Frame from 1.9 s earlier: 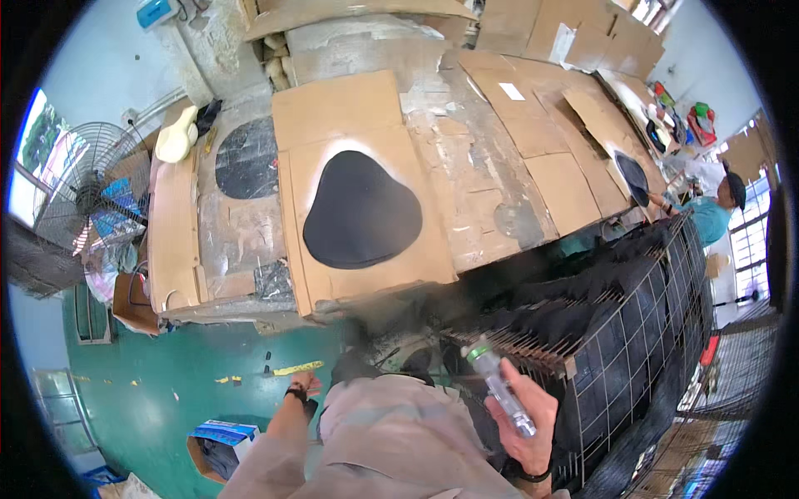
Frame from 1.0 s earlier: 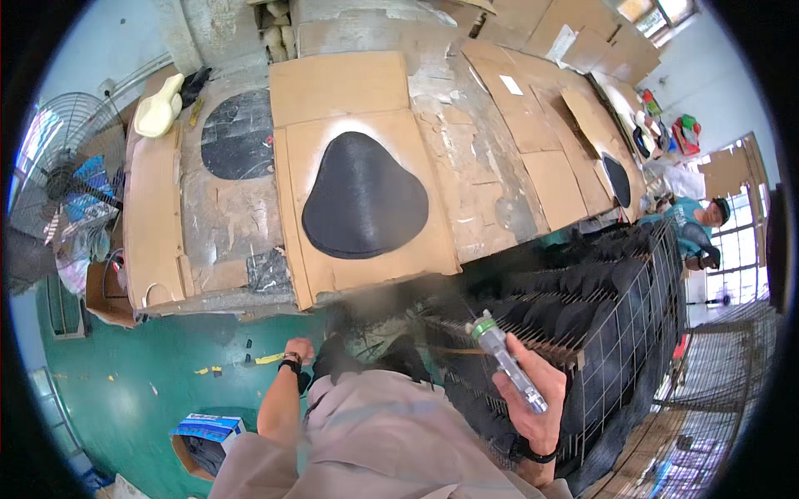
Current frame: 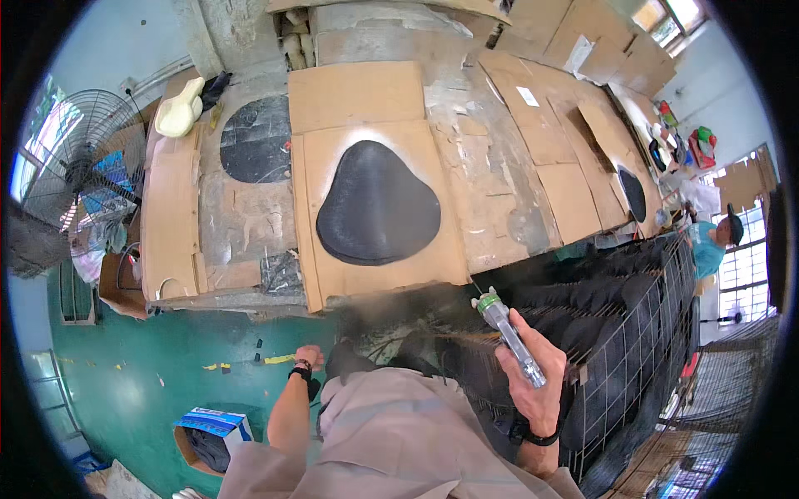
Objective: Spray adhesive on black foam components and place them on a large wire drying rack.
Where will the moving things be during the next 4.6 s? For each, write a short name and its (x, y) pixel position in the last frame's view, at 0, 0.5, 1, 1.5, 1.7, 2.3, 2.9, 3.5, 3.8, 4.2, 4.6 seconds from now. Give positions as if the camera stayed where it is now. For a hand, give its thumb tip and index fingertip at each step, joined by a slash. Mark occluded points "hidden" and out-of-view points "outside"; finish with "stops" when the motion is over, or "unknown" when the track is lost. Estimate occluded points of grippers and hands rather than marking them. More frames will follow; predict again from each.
silver spray gun with green collar: (508, 334) (494, 371) (475, 353) (505, 379) (516, 373) (505, 387) (522, 399) (498, 409) (502, 418) stops
black saddle-shaped foam piece: (376, 207) (376, 207) (376, 207) (376, 207) (376, 207) (376, 207) (380, 207) (439, 139) (570, 117) (726, 371) (630, 391)
left hand: (317, 350)/(320, 349) (469, 398)/(487, 371) (500, 419)/(528, 396) (356, 321)/(352, 309) (338, 342)/(332, 339) (332, 279)/(328, 278) (338, 245)/(334, 238) (421, 111)/(416, 113) (555, 81)/(565, 76) (752, 297)/(756, 312) (639, 325)/(644, 312)
right hand: (502, 349)/(513, 312) (485, 380)/(489, 339) (480, 396)/(489, 353) (504, 400)/(511, 362) (507, 393)/(521, 354) (500, 405)/(509, 369) (510, 421)/(529, 382) (487, 422)/(505, 395) (495, 428)/(519, 400) (489, 429)/(510, 404) (490, 430)/(512, 405)

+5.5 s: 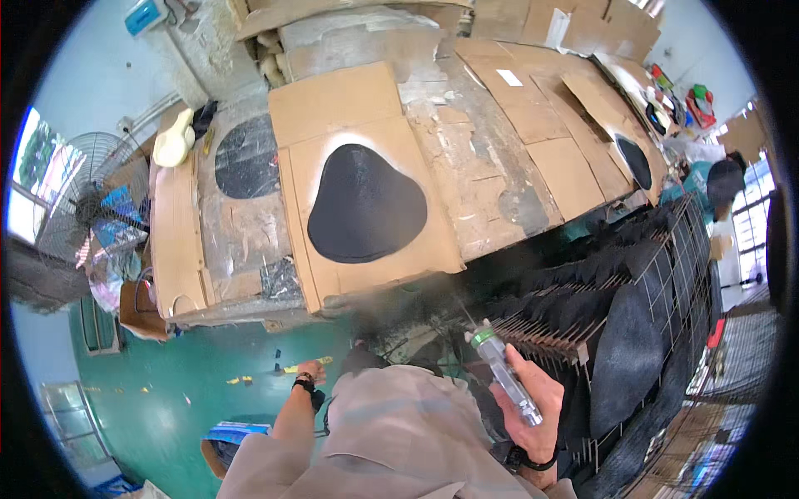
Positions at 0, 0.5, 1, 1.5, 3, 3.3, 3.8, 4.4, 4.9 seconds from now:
silver spray gun with green collar: (503, 372) (497, 363) (484, 377) (501, 339) (512, 366) (517, 378) (498, 388) (476, 401) (467, 409)
black saddle-shaped foam piece: (363, 207) (363, 207) (363, 207) (363, 207) (363, 207) (371, 207) (390, 166) (623, 153) (716, 280)
left hand: (321, 363)/(325, 366) (325, 341)/(329, 342) (329, 352)/(331, 357) (326, 345)/(330, 344) (328, 252)/(320, 252) (333, 245)/(326, 242) (371, 135)/(368, 137) (614, 75)/(625, 77) (726, 210)/(731, 216)
right hand: (496, 393)/(507, 352) (493, 384)/(501, 340) (490, 399)/(482, 353) (499, 358)/(505, 315) (506, 384)/(517, 341) (505, 395)/(520, 356) (489, 404)/(504, 371) (473, 413)/(479, 402) (462, 417)/(469, 409)

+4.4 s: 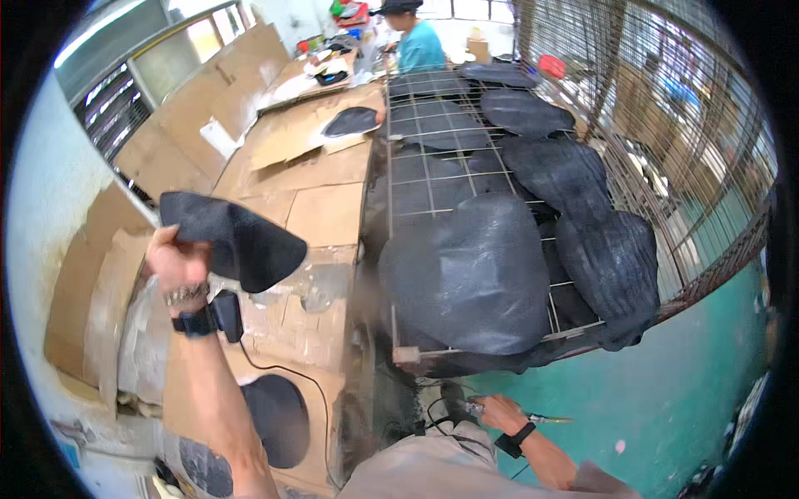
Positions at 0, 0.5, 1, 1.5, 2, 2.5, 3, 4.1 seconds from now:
silver spray gun with green collar: (474, 408) (486, 412) (463, 405) (399, 423) (350, 454) (363, 453) (332, 448) (350, 457)
black saddle-shaped foam piece: (237, 240) (438, 104) (431, 172) stops
black saddle-shaped foam piece: (275, 422) (275, 422) (275, 422) (275, 422) (275, 422) (275, 422) (275, 422) (246, 426)
left hand: (176, 221)/(184, 201) (358, 75)/(372, 64) (321, 307)/(324, 296) (403, 488)/(403, 488) (350, 470)/(356, 471) (328, 458)/(333, 457) (326, 462)/(325, 460) (285, 427)/(283, 425)
right hand: (484, 416)/(478, 404) (490, 421)/(489, 408) (473, 412)/(465, 400) (411, 432)/(393, 415) (363, 465)/(340, 446) (377, 463)/(346, 445) (346, 459)/(314, 440) (359, 470)/(338, 448)

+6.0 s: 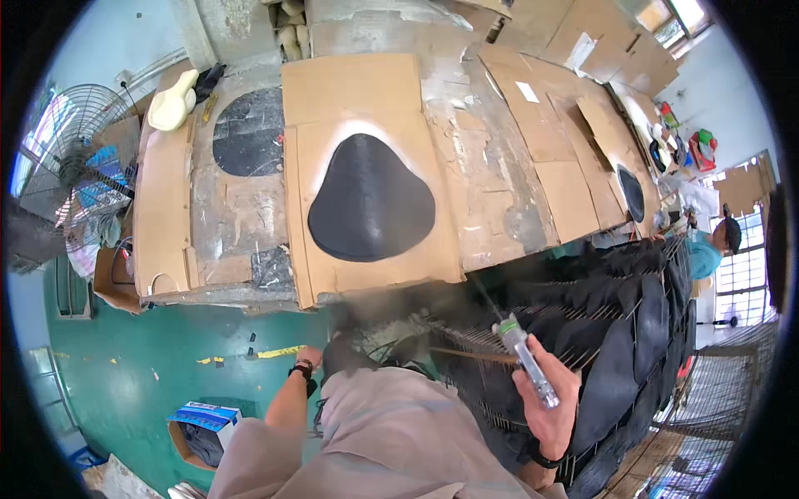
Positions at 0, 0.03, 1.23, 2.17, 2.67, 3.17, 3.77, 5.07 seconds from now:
silver spray gun with green collar: (526, 359) (524, 364) (517, 388) (522, 404) (517, 416) (486, 403) (490, 398) (434, 403)
black saddle-shaped foam piece: (370, 202) (370, 202) (370, 202) (370, 202) (388, 206) (372, 181) (472, 111) hidden
left hand: (320, 353)/(322, 357) (318, 356)/(321, 361) (324, 340)/(327, 338) (335, 275)/(334, 271) (333, 233)/(328, 229) (350, 133)/(358, 134) (405, 65)/(415, 65) (388, 234)/(383, 235)
right hand: (513, 386)/(525, 345) (516, 383)/(531, 341) (510, 409)/(522, 368) (513, 420)/(529, 379) (506, 428)/(524, 395) (485, 425)/(502, 381) (483, 419)/(505, 383) (424, 419)/(452, 394)

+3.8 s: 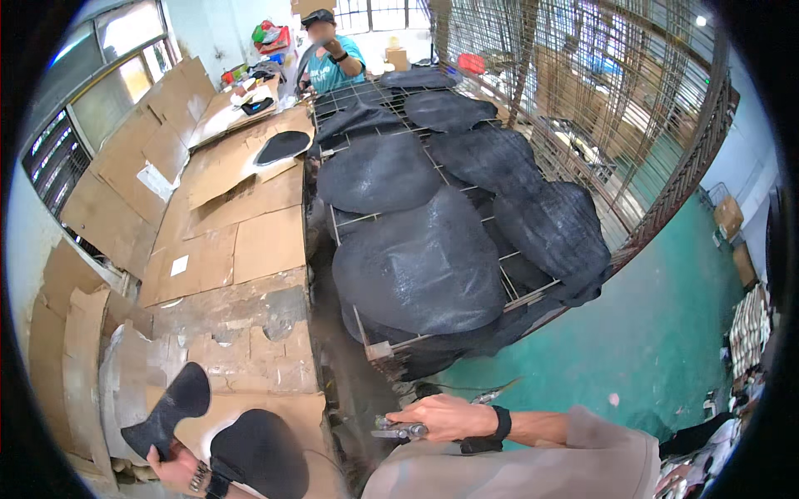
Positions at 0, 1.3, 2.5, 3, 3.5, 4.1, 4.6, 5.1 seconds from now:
silver spray gun with green collar: (399, 430) (430, 442) (449, 409) (474, 395) (467, 409) (423, 466) (349, 477) (350, 460)
black saddle-shaped foam piece: (169, 409) hidden (274, 360) (594, 182) (419, 334) stops
left hand: (149, 445)/(148, 431) (263, 485)/(269, 482) (208, 349)/(215, 298) (507, 133)/(516, 124) (464, 257)/(444, 215) (378, 484)/(375, 482) outside (413, 491)/(413, 488)
right hand: (423, 435)/(387, 413) (449, 449)/(422, 426) (469, 414)/(451, 392) (491, 406)/(472, 383) (484, 413)/(462, 388) (438, 468)/(399, 460) (369, 487)/(329, 471) (369, 465)/(328, 453)

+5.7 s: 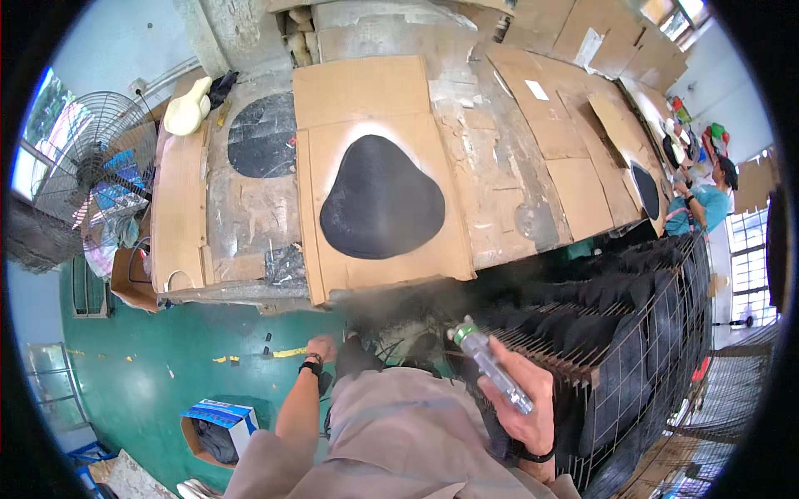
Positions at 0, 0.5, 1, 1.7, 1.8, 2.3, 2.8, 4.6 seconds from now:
silver spray gun with green collar: (492, 366) (519, 365) (511, 392) (518, 392) (512, 386) (533, 401) (510, 403) (500, 422)
black saddle-shaped foam piece: (380, 201) (380, 201) (380, 201) (380, 201) (380, 201) (377, 202) (376, 197) (682, 387)
left hand: (331, 342)/(332, 343) (320, 349)/(326, 348) (323, 346)/(329, 344) (332, 337)/(335, 341) (337, 319)/(338, 323) (334, 244)/(324, 240) (323, 205)/(329, 203) (718, 359)/(720, 362)
right hand: (480, 388)/(490, 345) (509, 382)/(525, 339) (511, 410)/(513, 368) (511, 410)/(520, 373) (499, 408)/(513, 367) (517, 417)/(538, 377) (498, 426)/(526, 376) (496, 431)/(502, 429)

